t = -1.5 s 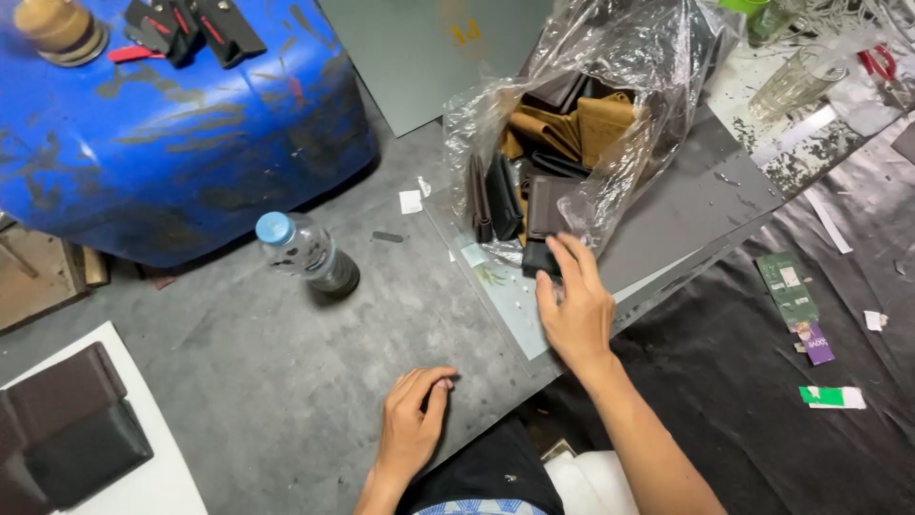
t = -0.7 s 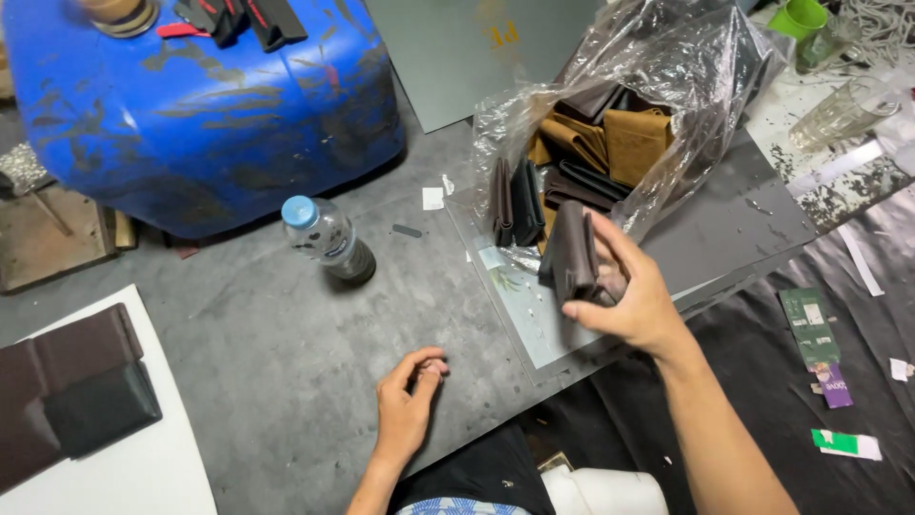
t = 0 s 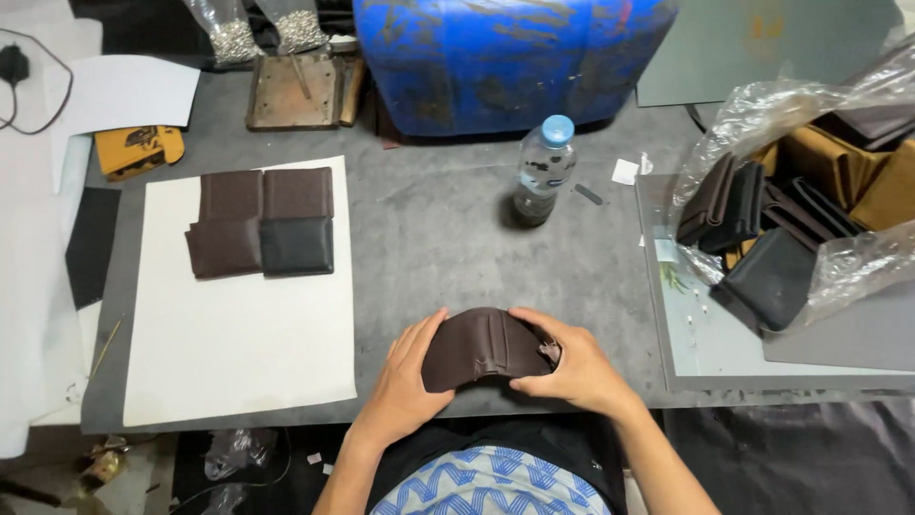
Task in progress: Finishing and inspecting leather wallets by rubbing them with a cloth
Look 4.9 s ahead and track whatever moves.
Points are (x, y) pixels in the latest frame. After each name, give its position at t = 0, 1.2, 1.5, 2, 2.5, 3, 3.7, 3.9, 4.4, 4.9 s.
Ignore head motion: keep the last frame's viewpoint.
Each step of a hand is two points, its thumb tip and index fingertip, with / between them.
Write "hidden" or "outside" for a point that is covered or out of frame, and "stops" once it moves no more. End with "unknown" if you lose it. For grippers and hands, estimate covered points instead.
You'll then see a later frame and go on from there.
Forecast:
dark brown leather bifold wallet: (486, 346) (491, 343) (459, 330) (430, 343) (480, 308) (482, 319) (482, 319) (482, 319) (482, 319) (492, 317)
small grey-brown cloth: (550, 352) (479, 386) (556, 336) (580, 328) (615, 362) (654, 391) (817, 489) (847, 514) (818, 481) (511, 346)
left hand: (454, 387)/(450, 312) (480, 364)/(463, 326) (474, 338)/(429, 321) (455, 357)/(401, 331) (489, 324)/(460, 286) (647, 378)/(652, 373) (758, 387)/(775, 368) (785, 449)/(779, 424) (718, 476)/(724, 478) (500, 354)/(463, 298)
right hand: (515, 383)/(509, 312) (494, 390)/(483, 379) (565, 343)/(554, 329) (587, 331)/(587, 325) (623, 365)/(623, 356) (659, 392)/(661, 383) (818, 495)/(825, 490) outside (825, 491)/(840, 475) (516, 354)/(511, 345)

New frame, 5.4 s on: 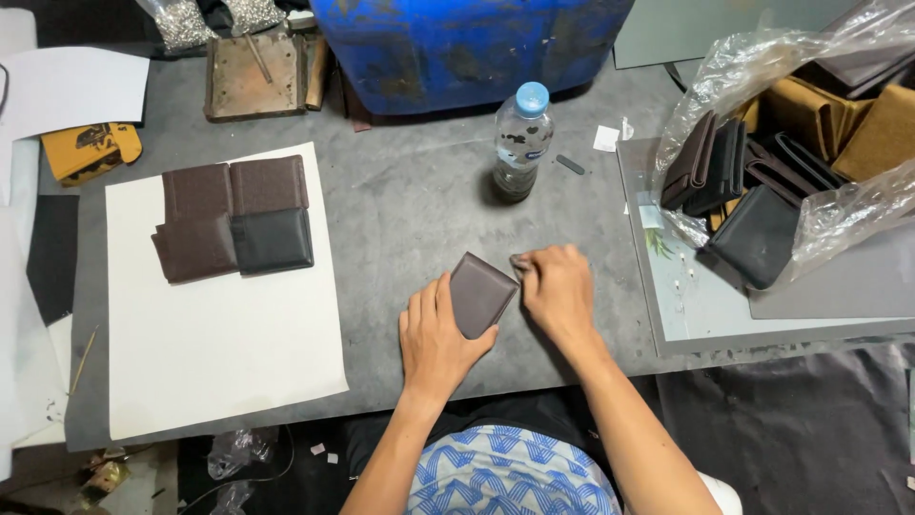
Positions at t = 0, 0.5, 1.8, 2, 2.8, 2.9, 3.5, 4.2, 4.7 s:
dark brown leather bifold wallet: (479, 295) (458, 336) (446, 313) (459, 339) (447, 398) (442, 393) (432, 342) (419, 347) (438, 350)
small grey-brown cloth: (519, 263) (480, 321) (431, 342) (468, 278) (570, 242) (586, 239) (448, 336) (446, 352) (457, 341)
flat brown leather card holder: hidden hidden hidden hidden (514, 259) (530, 258) (521, 284) stops
left hand: (493, 333)/(446, 275) (446, 335)/(460, 278) (383, 305)/(464, 278) (404, 312)/(470, 276) (434, 385)/(489, 353) (413, 391)/(472, 341) (383, 330)/(424, 282) (367, 344)/(424, 285) (454, 400)/(446, 303)
right hand: (526, 268)/(522, 265) (486, 323)/(480, 308) (439, 347)/(427, 341) (473, 281)/(462, 275) (550, 246)/(553, 239) (565, 246)/(569, 243) (466, 338)/(447, 330) (453, 358)/(448, 340) (462, 326)/(452, 312)

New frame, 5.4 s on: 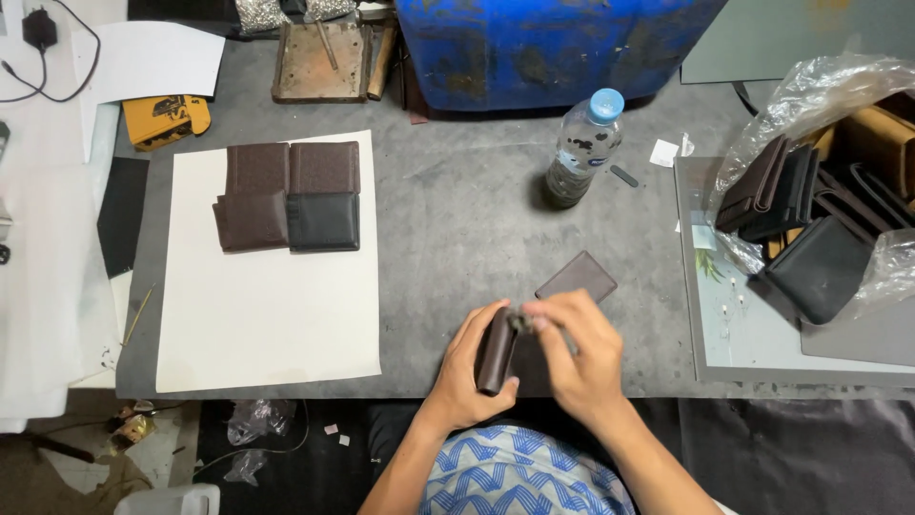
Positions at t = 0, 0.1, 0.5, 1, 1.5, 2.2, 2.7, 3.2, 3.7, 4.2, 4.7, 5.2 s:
dark brown leather bifold wallet: (497, 351) (499, 334) (502, 354) (500, 340) (502, 344) (469, 339) (470, 361) (472, 348) (466, 335) (469, 331) (447, 304) (457, 304)
small grey-brown cloth: (522, 320) (484, 375) (497, 354) (498, 368) (499, 337) (509, 311) (459, 328) (491, 320) (462, 373) (480, 360) (526, 362) (561, 349)
left hand: (515, 380)/(505, 302) (514, 368)/(504, 300) (519, 392)/(511, 305) (503, 373)/(493, 300) (519, 365)/(491, 298) (417, 318)/(479, 275) (427, 291)/(510, 296) (406, 305)/(501, 288) (441, 308)/(456, 286) (426, 308)/(431, 280) (476, 334)/(473, 378) (449, 318)/(447, 284)
right hand: (542, 318)/(528, 307) (501, 372)/(478, 364) (508, 354)/(493, 349) (508, 380)/(500, 374) (512, 339)/(497, 332) (521, 309)/(509, 297) (463, 331)/(453, 318) (502, 322)/(492, 309) (472, 368)/(466, 360) (483, 376)/(475, 369) (541, 354)/(529, 348) (576, 346)/(568, 337)

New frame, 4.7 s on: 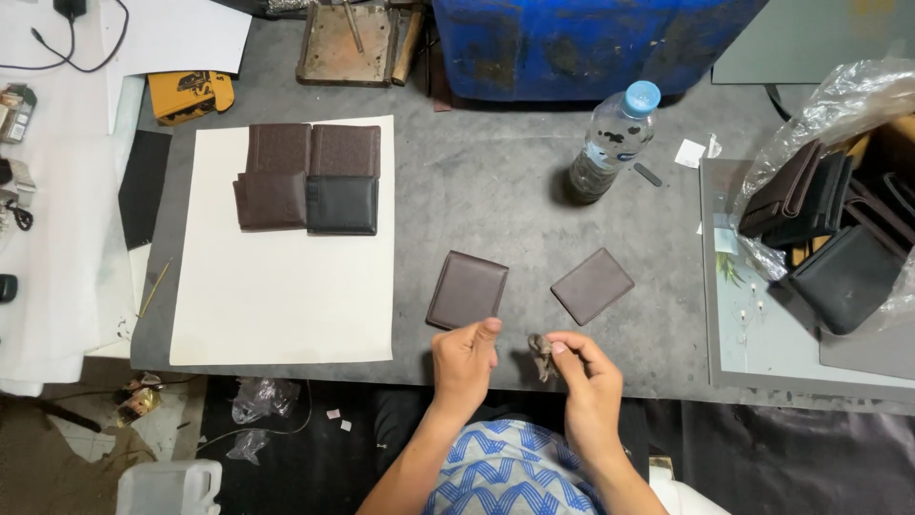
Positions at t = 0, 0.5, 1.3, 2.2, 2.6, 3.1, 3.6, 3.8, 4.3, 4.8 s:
dark brown leather bifold wallet: (467, 292) (477, 293) (485, 295) (503, 320) (503, 324) (504, 323) (498, 296) (498, 318) (515, 340) (504, 295)
small grey-brown cloth: (542, 355) (577, 344) (534, 355) (508, 334) (506, 363) (503, 403) (617, 353) (591, 351) (562, 331) (533, 312)
left hand: (496, 323)/(489, 367) (467, 307)/(468, 272) (510, 316)/(469, 281) (435, 289)/(435, 323) (462, 302)/(465, 303) (448, 295)/(451, 314) (446, 335)/(471, 338) (443, 352)/(451, 342) (510, 349)/(488, 299) (484, 311)/(485, 327)
right hand: (557, 347)/(546, 341) (593, 342)/(585, 333) (556, 345)/(544, 339) (533, 327)/(521, 312) (512, 319)/(498, 302) (511, 397)/(499, 394) (641, 350)/(630, 335) (611, 342)/(598, 330) (543, 342)/(538, 315) (547, 314)/(545, 296)

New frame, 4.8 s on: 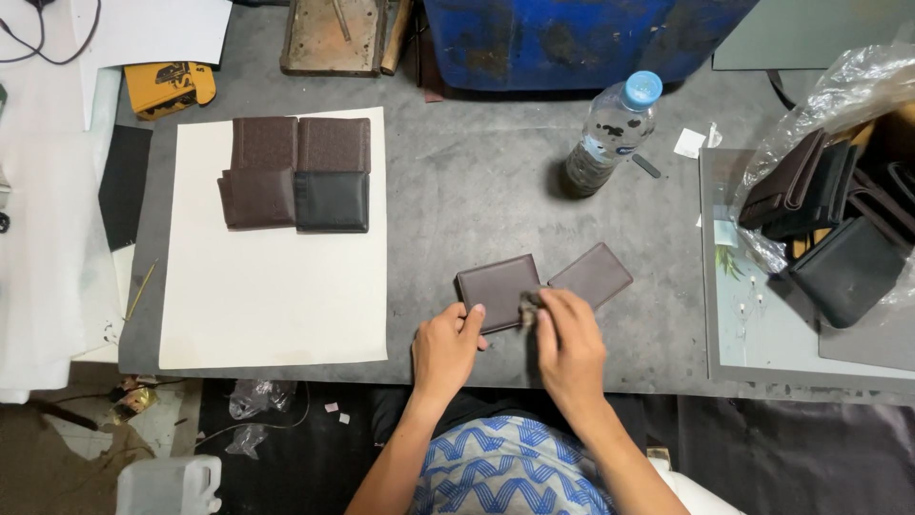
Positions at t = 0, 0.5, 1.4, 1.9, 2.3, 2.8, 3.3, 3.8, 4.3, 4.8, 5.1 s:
dark brown leather bifold wallet: (499, 292) (504, 286) (501, 291) (493, 290) (501, 286) (505, 288) (489, 316) (500, 333) (505, 340) (492, 339) (489, 341)
small grey-brown cloth: (529, 309) (528, 301) (527, 289) (520, 262) (543, 297) (574, 347) (566, 336) (504, 302) (558, 307) (517, 315) (514, 319)
left hand: (479, 308)/(480, 323) (459, 308)/(470, 328) (468, 312)/(482, 330) (464, 309)/(481, 319) (461, 305)/(476, 325) (538, 329)/(529, 259) (444, 292)/(505, 259) (456, 308)/(526, 281) (444, 316)/(517, 277) (437, 317)/(501, 279) (438, 319)/(502, 282)
right hand: (543, 311)/(541, 293) (469, 303)/(458, 291) (537, 309)/(526, 293) (530, 278)/(520, 265) (484, 333)/(468, 325) (585, 352)/(575, 344) (578, 338)/(570, 327) (519, 327)/(502, 306) (576, 315)/(575, 297) (534, 327)/(518, 313) (524, 335)/(509, 321)

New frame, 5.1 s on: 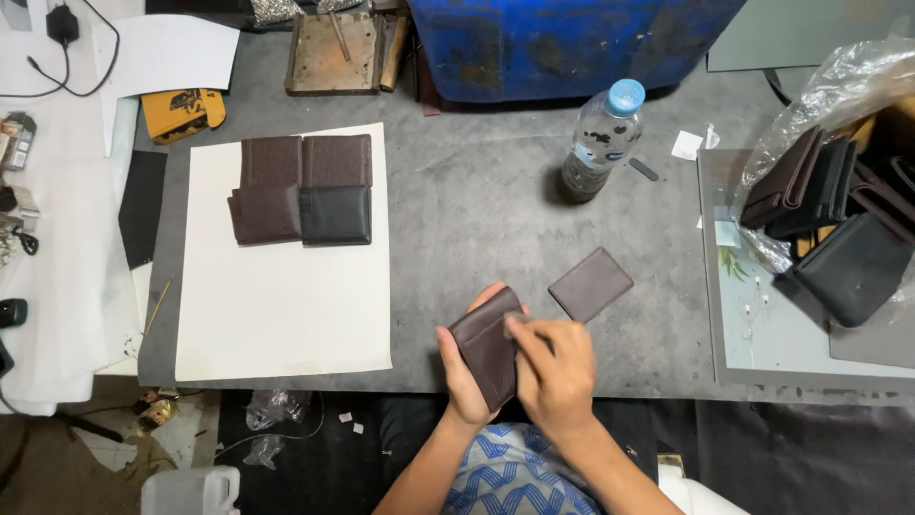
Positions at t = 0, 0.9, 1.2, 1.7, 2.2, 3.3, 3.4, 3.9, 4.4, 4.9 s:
dark brown leather bifold wallet: (489, 346) (482, 337) (467, 330) (506, 357) (512, 345) (511, 349) (510, 345) (476, 338) (496, 328) (493, 341)
small grey-brown cloth: (512, 323) (513, 318) (511, 372) (488, 335) (556, 318) (536, 314) (533, 313) (555, 350) (542, 347) (513, 358)
left hand: (438, 325)/(501, 288) (433, 302)/(500, 275) (408, 308)/(471, 271) (453, 332)/(534, 298) (536, 356)/(521, 292) (516, 385)/(524, 304) (515, 378)/(524, 300) (448, 347)/(474, 280) (529, 373)/(463, 311) (485, 342)/(473, 335)
right hand: (522, 340)/(506, 326) (532, 324)/(509, 309) (537, 378)/(514, 364) (508, 344)/(486, 338) (575, 321)/(564, 309) (548, 320)/(541, 306) (544, 322)/(537, 307) (568, 345)/(558, 333) (557, 350)/(552, 328) (523, 367)/(514, 346)

